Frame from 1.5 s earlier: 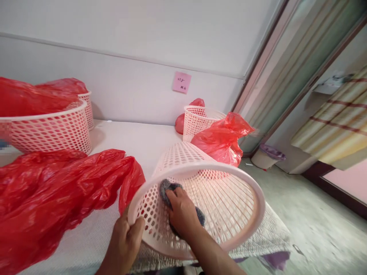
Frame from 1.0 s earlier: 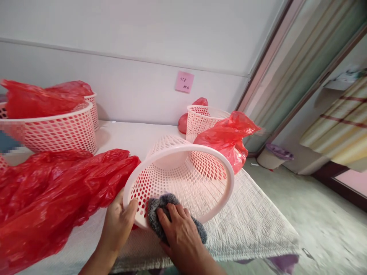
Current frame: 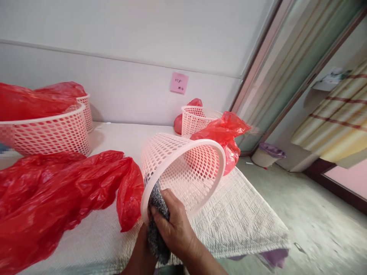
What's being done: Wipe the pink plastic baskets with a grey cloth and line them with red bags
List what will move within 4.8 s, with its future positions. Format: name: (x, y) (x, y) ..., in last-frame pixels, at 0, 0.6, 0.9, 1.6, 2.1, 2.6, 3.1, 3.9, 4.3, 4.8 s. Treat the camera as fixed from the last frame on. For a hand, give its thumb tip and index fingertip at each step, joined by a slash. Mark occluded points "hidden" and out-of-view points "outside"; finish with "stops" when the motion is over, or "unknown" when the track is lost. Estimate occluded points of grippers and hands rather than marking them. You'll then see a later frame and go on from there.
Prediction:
pink perforated plastic basket: (188, 181) (192, 187) (191, 192) (192, 199) (172, 183) (171, 179) (160, 172) (154, 167) (154, 164) (157, 164)
grey cloth: (158, 218) (181, 210) (188, 209) (206, 201) (174, 200) (202, 196) (223, 192) (196, 193) stops
right hand: (154, 207)/(151, 206) (176, 195)/(173, 187) (160, 193)/(156, 186) (182, 183)/(178, 177) (184, 207)/(174, 188) unknown

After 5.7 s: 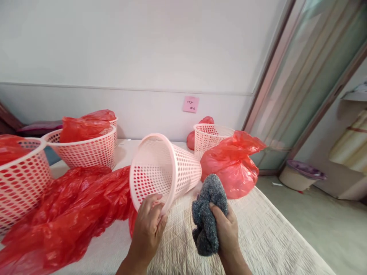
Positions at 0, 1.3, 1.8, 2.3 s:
pink perforated plastic basket: (163, 174) (196, 201) (189, 208) (180, 217)
grey cloth: (208, 214) (240, 217) (231, 208) (202, 221)
left hand: (164, 213)/(166, 203) (186, 259)/(190, 242) unknown
right hand: (210, 201)/(211, 201) (240, 234)/(242, 201) (235, 216)/(234, 193) (208, 236)/(203, 208)

